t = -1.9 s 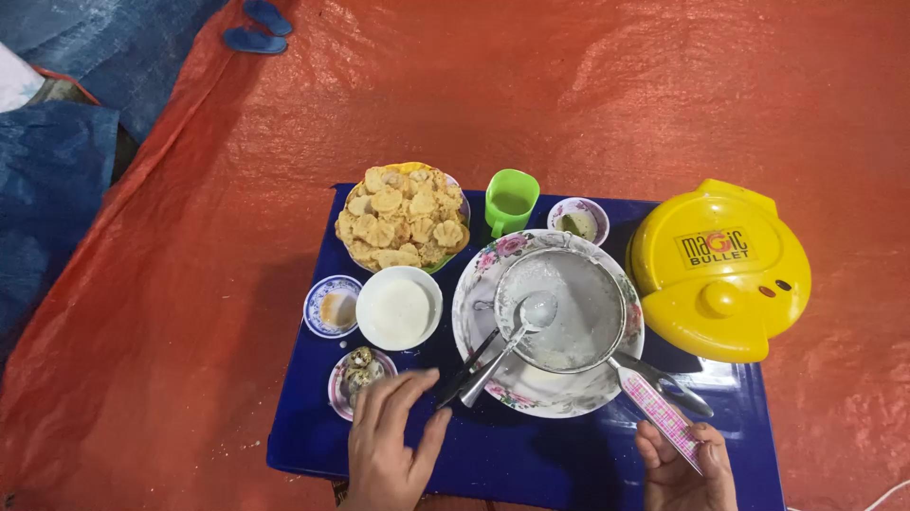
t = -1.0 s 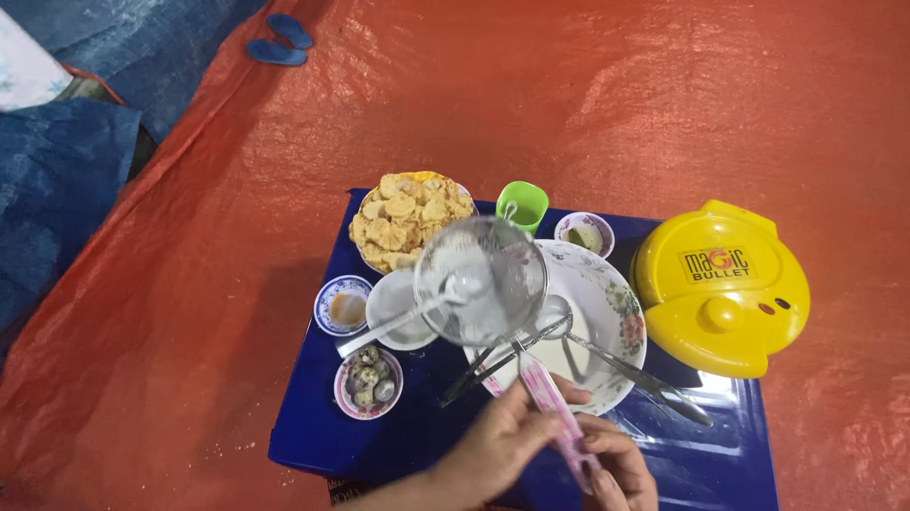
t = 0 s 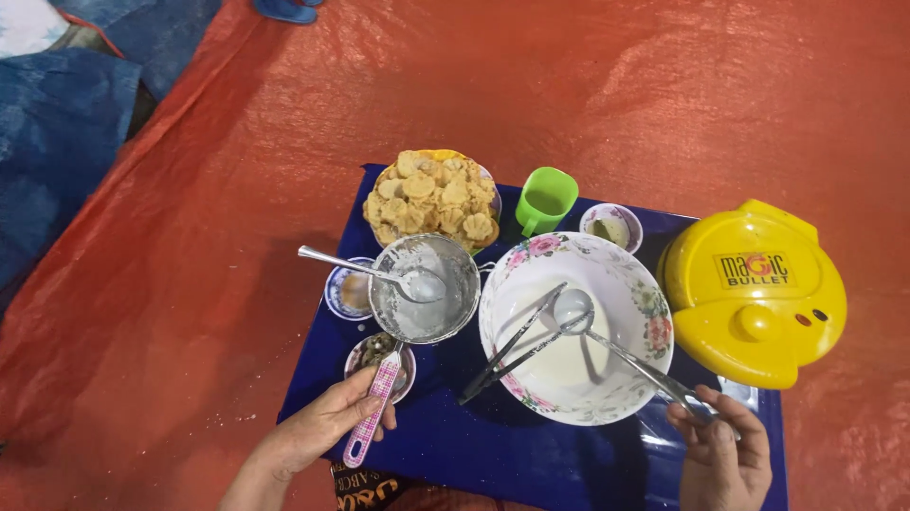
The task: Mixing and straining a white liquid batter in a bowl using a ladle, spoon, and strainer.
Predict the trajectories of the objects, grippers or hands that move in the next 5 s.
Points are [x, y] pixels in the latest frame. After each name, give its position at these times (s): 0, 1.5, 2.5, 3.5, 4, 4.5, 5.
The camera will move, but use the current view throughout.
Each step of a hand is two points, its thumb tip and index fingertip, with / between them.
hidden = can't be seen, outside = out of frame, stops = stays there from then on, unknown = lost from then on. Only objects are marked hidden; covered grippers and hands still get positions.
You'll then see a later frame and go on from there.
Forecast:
metal ladle: [630, 359] [646, 364] [654, 356] [590, 320] [622, 332] [638, 316] [663, 368]
black-handled metal tongs: [520, 348] [520, 348] [540, 323] [523, 382] [502, 373] [548, 321] [574, 385]
left hand: [382, 397]/[404, 386] [463, 441]/[422, 386] [517, 351]/[517, 323] [509, 402]/[520, 388] [491, 385]/[503, 367] [535, 329]/[548, 315] [545, 406]/[557, 393]
right hand: [719, 428]/[722, 402] [709, 427]/[707, 402] [660, 415]/[664, 381] [605, 384]/[588, 359] [671, 384]/[645, 368] [644, 365]/[618, 352] [683, 374]/[653, 367]

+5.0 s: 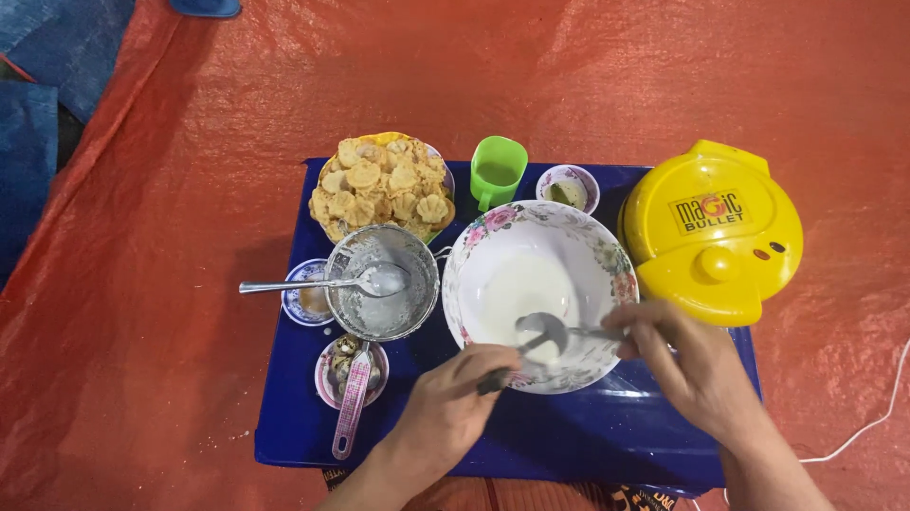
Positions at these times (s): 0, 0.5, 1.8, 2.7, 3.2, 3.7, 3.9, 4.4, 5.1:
metal ladle: [591, 332] [600, 267] [560, 297] [597, 350] [552, 314] [590, 349] [593, 307] [579, 293] [612, 346]
black-handled metal tongs: [515, 361] [445, 328] [464, 332] [467, 365] [464, 384] [450, 369] stops
left hand: [508, 381]/[517, 366] [446, 339]/[453, 315] [457, 339]/[463, 323] [477, 372]/[486, 359] [474, 398]/[476, 387] [458, 390]/[462, 376] stops
right hand: [642, 326]/[614, 324] [708, 299]/[689, 284] [620, 319]/[599, 301] [628, 388]/[623, 364] [566, 344]/[569, 337] [612, 379]/[612, 368] [625, 328]/[630, 321] [601, 314]/[598, 310] [631, 373]/[624, 365]

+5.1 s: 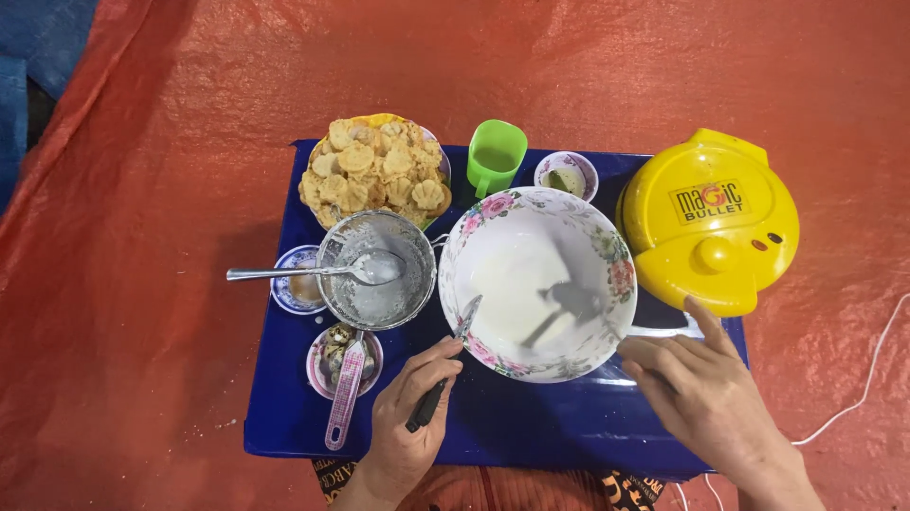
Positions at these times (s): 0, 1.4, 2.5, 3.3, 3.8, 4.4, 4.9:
metal ladle: [614, 335] [561, 273] [606, 314] [601, 277] [578, 269] [574, 306] [557, 273]
black-handled metal tongs: [448, 359] [428, 340] [450, 342] [450, 331] [456, 311] [440, 326] [476, 329]
left hand: [453, 382]/[460, 368] [424, 359]/[433, 345] [452, 354]/[460, 339] [449, 341]/[455, 319] [464, 335]/[469, 319] [442, 339]/[449, 329] [482, 342]/[487, 337]
right hand: [633, 362]/[627, 355] [579, 312]/[577, 312] [626, 345]/[632, 339] [636, 316]/[636, 294] [605, 308]/[595, 287] [623, 316]/[608, 299] [596, 305]/[575, 297]

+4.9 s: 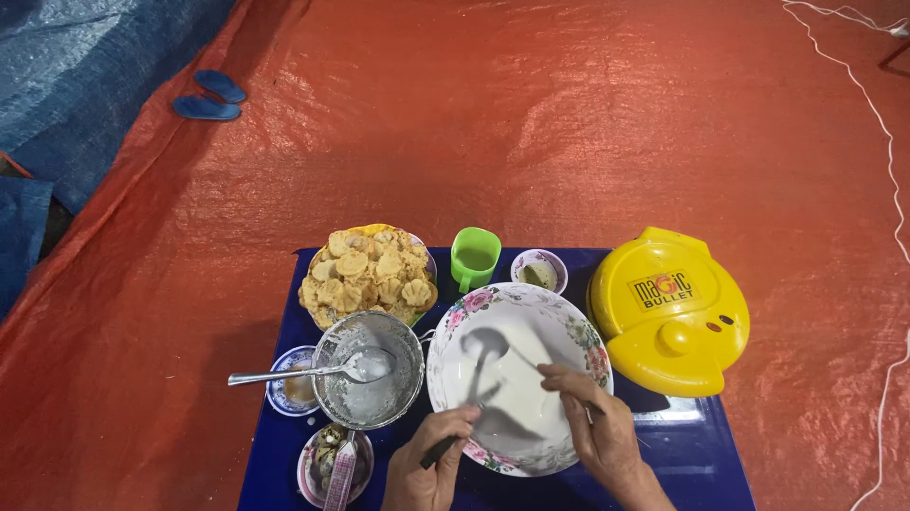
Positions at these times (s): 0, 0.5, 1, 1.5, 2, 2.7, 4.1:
metal ladle: [532, 365] [562, 421] [525, 369] [579, 415] [528, 373] [563, 408] [575, 361]
black-handled metal tongs: [461, 423] [439, 416] [456, 442] [439, 403] [466, 445] [443, 397] [489, 442]
left hand: [466, 436]/[471, 431] [447, 441]/[449, 430] [445, 450]/[454, 448] [446, 431]/[449, 418] [451, 451]/[460, 446] [438, 422]/[447, 411] [468, 456]/[477, 454]
right hand: [569, 393]/[549, 386] [613, 429]/[585, 414] [563, 383]/[545, 371] [612, 434]/[593, 416] [565, 392]/[549, 385] [607, 417]/[584, 400] [598, 380]/[587, 360]

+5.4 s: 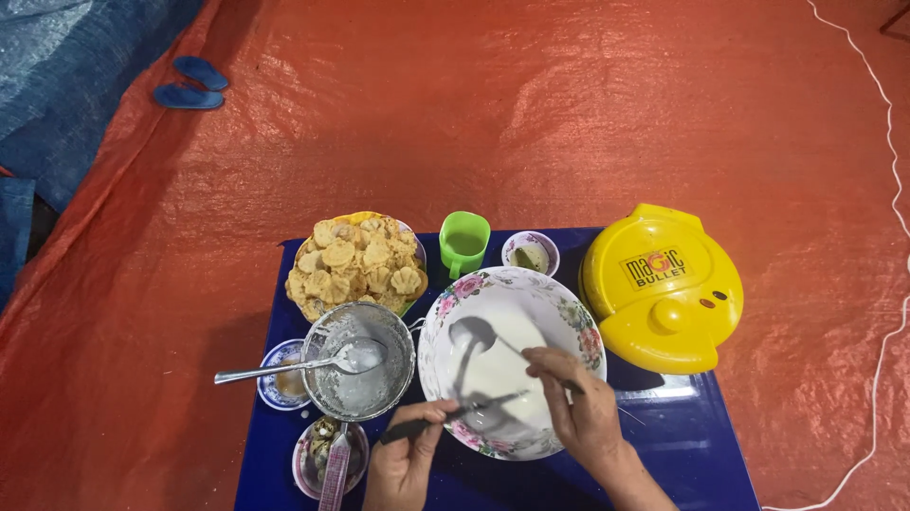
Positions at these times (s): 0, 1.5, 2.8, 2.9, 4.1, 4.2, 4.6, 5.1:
metal ladle: [515, 351] [576, 407] [594, 368] [559, 347] [595, 396] [579, 406] [577, 355] [603, 370]
black-handled metal tongs: [455, 414] [444, 365] [434, 411] [436, 444] [452, 411] [441, 418] [410, 430] [448, 428]
left hand: [434, 425]/[445, 420] [440, 389]/[447, 376] [418, 434]/[425, 430] [424, 461]/[434, 456] [444, 436]/[455, 431] [436, 443]/[445, 438] [388, 464]/[398, 456] [437, 453]/[449, 444]
right hand: [545, 375]/[536, 367] [596, 429]/[582, 412] [627, 386]/[611, 372] [581, 375]/[569, 364] [625, 422]/[607, 407] [633, 408]/[615, 399] [647, 370]/[639, 365] [688, 481]/[682, 472]

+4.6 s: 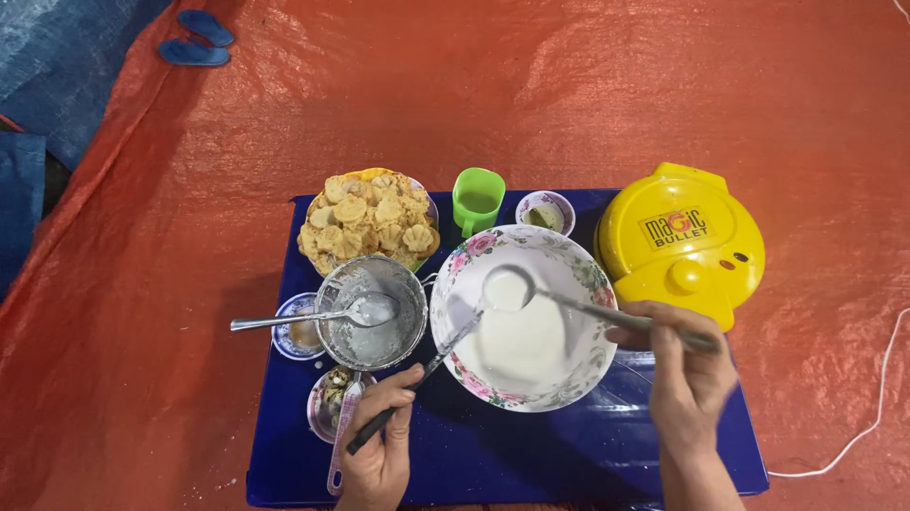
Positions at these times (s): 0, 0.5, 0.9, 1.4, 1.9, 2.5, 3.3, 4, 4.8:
metal ladle: [591, 308] [619, 321] [567, 319] [576, 347] [612, 341] [584, 334] [611, 334] [558, 311] [612, 337]
black-handled metal tongs: [422, 375] [461, 374] [431, 368] [428, 374] [449, 368] [442, 363] [453, 365] [427, 353] [452, 366]
left hand: [401, 406]/[411, 399] [450, 396]/[461, 389] [424, 393]/[433, 386] [419, 395]/[428, 388] [432, 384]/[440, 373] [443, 393]/[448, 381] [428, 382]/[438, 371] [427, 380]/[431, 371] [422, 381]/[431, 374]
right hand: [663, 323]/[655, 318] [700, 427]/[694, 419] [596, 352]/[582, 345] [654, 336]/[648, 326] [725, 459]/[677, 413] [617, 370]/[607, 360] [721, 429]/[733, 420] [589, 351]/[572, 342] [755, 432]/[747, 419]

